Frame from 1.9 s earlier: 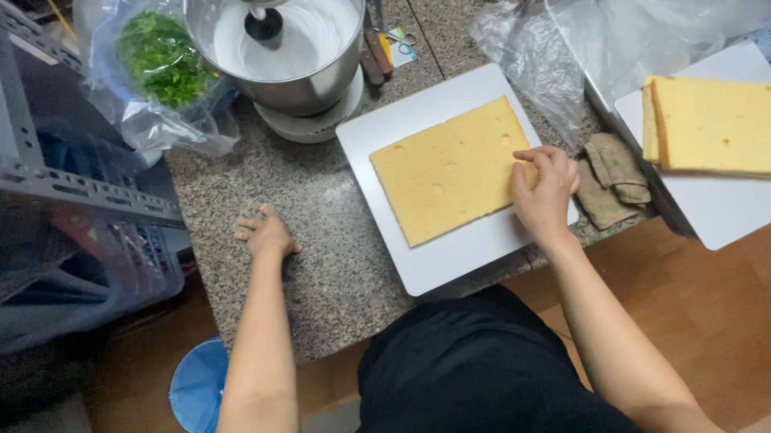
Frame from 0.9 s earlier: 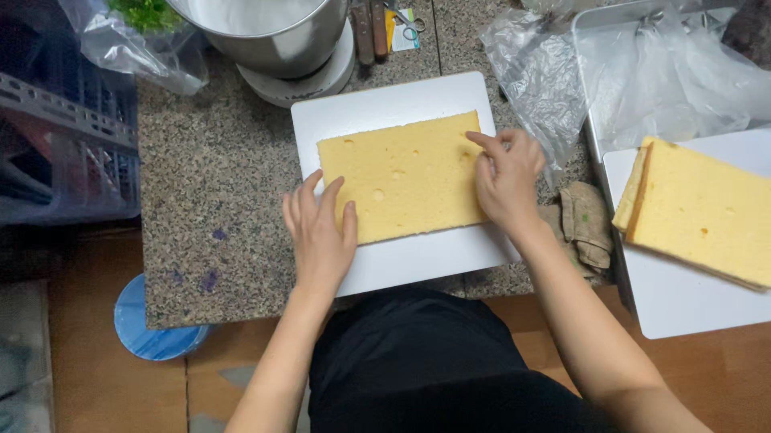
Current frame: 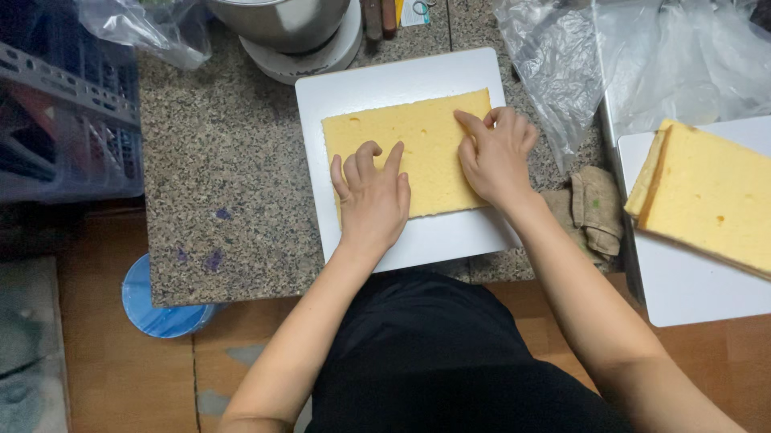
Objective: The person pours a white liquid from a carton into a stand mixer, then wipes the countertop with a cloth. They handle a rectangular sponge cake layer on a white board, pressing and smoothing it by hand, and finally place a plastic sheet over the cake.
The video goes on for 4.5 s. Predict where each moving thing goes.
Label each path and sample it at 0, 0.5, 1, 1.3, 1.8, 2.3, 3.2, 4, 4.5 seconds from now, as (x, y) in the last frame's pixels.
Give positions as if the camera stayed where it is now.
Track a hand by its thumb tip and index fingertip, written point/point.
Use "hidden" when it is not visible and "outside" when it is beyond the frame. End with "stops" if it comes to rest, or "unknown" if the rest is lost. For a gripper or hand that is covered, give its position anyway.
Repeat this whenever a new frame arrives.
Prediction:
left hand: (405, 180)/(398, 146) (394, 171)/(392, 135) (391, 177)/(391, 142) (392, 178)/(390, 142) (418, 176)/(421, 140) (396, 197)/(400, 160) (404, 200)/(408, 165) (436, 200)/(443, 162) (434, 204)/(444, 165)
right hand: (467, 141)/(460, 117) (435, 154)/(429, 127) (416, 169)/(411, 141) (417, 170)/(413, 143) (438, 167)/(438, 141) (428, 179)/(422, 154) (440, 189)/(437, 166) (454, 187)/(464, 159) (457, 189)/(465, 161)

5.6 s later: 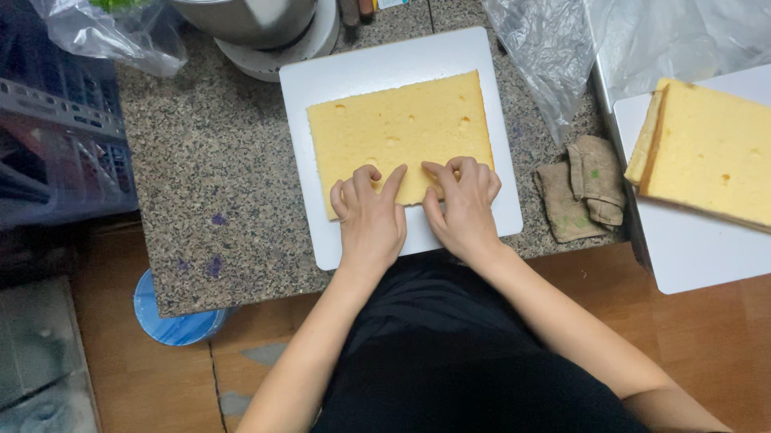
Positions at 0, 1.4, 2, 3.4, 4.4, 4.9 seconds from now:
left hand: (396, 204)/(400, 168) (429, 198)/(431, 162) (452, 192)/(459, 158) (360, 219)/(335, 178) (253, 211)/(254, 194) (289, 177)/(292, 166)
right hand: (429, 193)/(427, 166) (458, 182)/(454, 161) (477, 176)/(477, 157) (421, 198)/(421, 194) (417, 111)/(393, 106) (496, 149)/(499, 147)

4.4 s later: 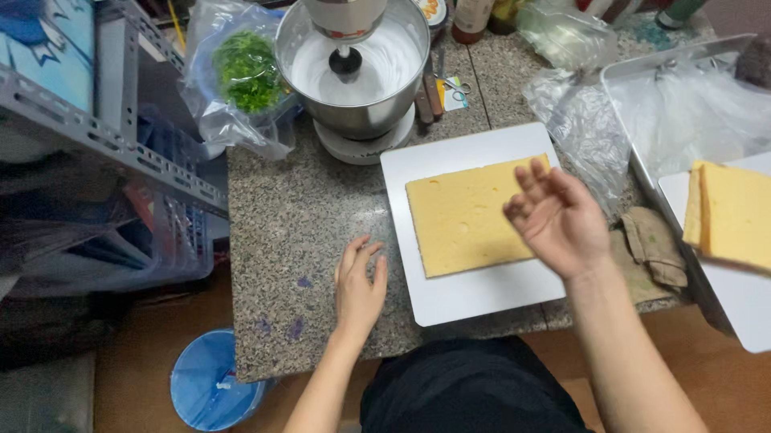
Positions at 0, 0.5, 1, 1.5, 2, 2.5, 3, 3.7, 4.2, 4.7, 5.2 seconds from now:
thin yellow sponge cake layer: (741, 216) (741, 216) (741, 216) (741, 216) (741, 216) (741, 216) (741, 216) outside outside outside outside
left hand: (381, 258)/(379, 243) (394, 233)/(390, 225) (396, 219)/(378, 206) (395, 204)/(386, 206) (351, 212)/(337, 208) (361, 206)/(350, 192) (754, 396)/outside outside/(748, 210) outside/(745, 178) outside outside
right hand: (554, 170)/(535, 166) (572, 211)/(571, 211) (567, 205)/(566, 202) (563, 209)/(563, 201) (579, 203)/(574, 199) (633, 243)/(626, 241) (700, 270)/(630, 254) outside outside outside outside

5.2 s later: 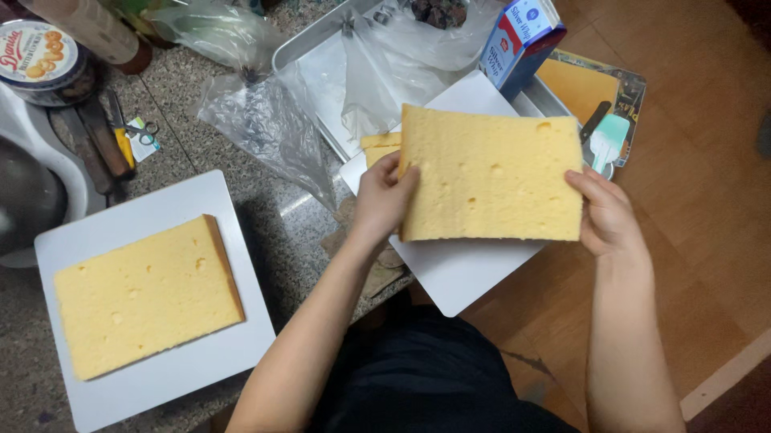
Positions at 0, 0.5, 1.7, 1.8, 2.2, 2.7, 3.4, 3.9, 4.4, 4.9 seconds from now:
thin yellow sponge cake layer: (490, 176) (448, 179) (441, 199) stops
clear plastic piping bag: hidden hidden (222, 213) (214, 255) (218, 287) (204, 293) (231, 319) (191, 299) (149, 270) (200, 242)
left hand: (414, 174)/(411, 161) (342, 196)/(335, 177) (81, 253)/(103, 216) (66, 256)/(88, 220) (53, 283)/(83, 252) (83, 282)/(117, 248) (194, 258)/(222, 232) (63, 242)/(91, 228) outside/(21, 263) (58, 265)/(88, 242)
right hand: (571, 174)/(560, 164) (482, 125)/(479, 121) (292, 184)/(279, 182) (290, 210)/(279, 208) (293, 236)/(285, 231) (278, 269)/(262, 246) (194, 219)/(198, 219) (218, 293)/(228, 285) (260, 197)/(258, 192) (298, 135)/(298, 140)

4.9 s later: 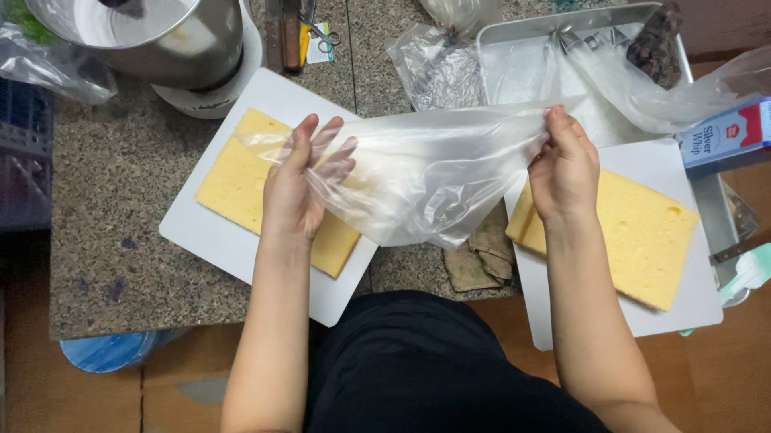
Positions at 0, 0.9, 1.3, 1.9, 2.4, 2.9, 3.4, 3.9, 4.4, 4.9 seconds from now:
clear plastic piping bag: (416, 168) (424, 126) (361, 128) (400, 135) (403, 146) (413, 150) (371, 118) (380, 118) (415, 107) (395, 109)
left hand: (299, 130)/(317, 121) (297, 127)/(311, 114) (242, 118)/(253, 100) (282, 126)/(295, 109) (294, 97)/(316, 79) (304, 94)/(325, 74) (249, 82)/(266, 58) (282, 91)/(299, 67) (320, 106)/(338, 90) (289, 109)/(302, 85)
right hand: (559, 114)/(552, 119) (430, 213)/(424, 190) (489, 169)/(490, 148) (458, 178)/(464, 180) (462, 226)/(449, 183) (440, 210)/(450, 194) (459, 217)/(456, 230) (485, 157)/(474, 163) (468, 160)/(456, 161) (459, 175)/(462, 152)

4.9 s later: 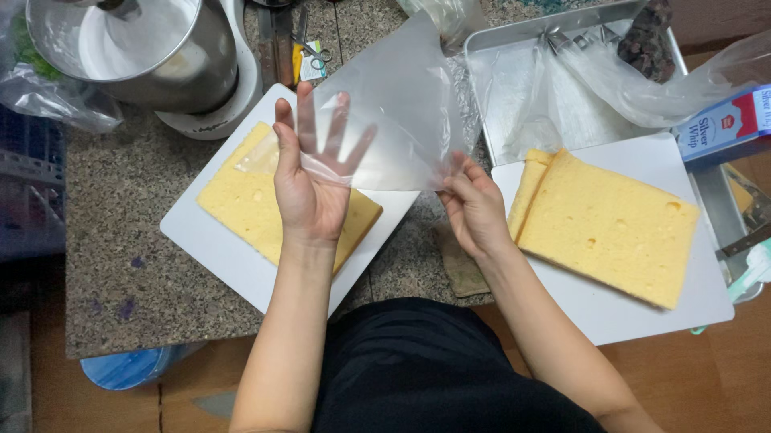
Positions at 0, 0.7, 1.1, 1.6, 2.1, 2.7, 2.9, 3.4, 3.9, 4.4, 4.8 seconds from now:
clear plastic piping bag: (379, 120) (385, 116) (381, 105) (355, 121) (361, 137) (386, 137) (379, 143) (380, 149) (384, 158) (393, 148) (407, 148)
left hand: (276, 127)/(286, 105) (271, 123)/(282, 101) (263, 118)/(272, 95) (227, 123)/(229, 100) (250, 121)/(259, 101) (270, 136)/(286, 124) (265, 139)/(283, 128) (262, 140)/(282, 127) (248, 141)/(278, 129) (256, 142)/(287, 124) (260, 144)/(278, 126)
right hand: (450, 180)/(453, 157) (442, 184)/(439, 155) (452, 170)/(445, 154) (475, 143)/(441, 154) (440, 175)/(427, 145) (463, 132)/(459, 124) (468, 127)/(464, 114) (457, 115)/(451, 117) (520, 69)/(497, 78) (543, 92)/(464, 96) (475, 119)/(473, 112)

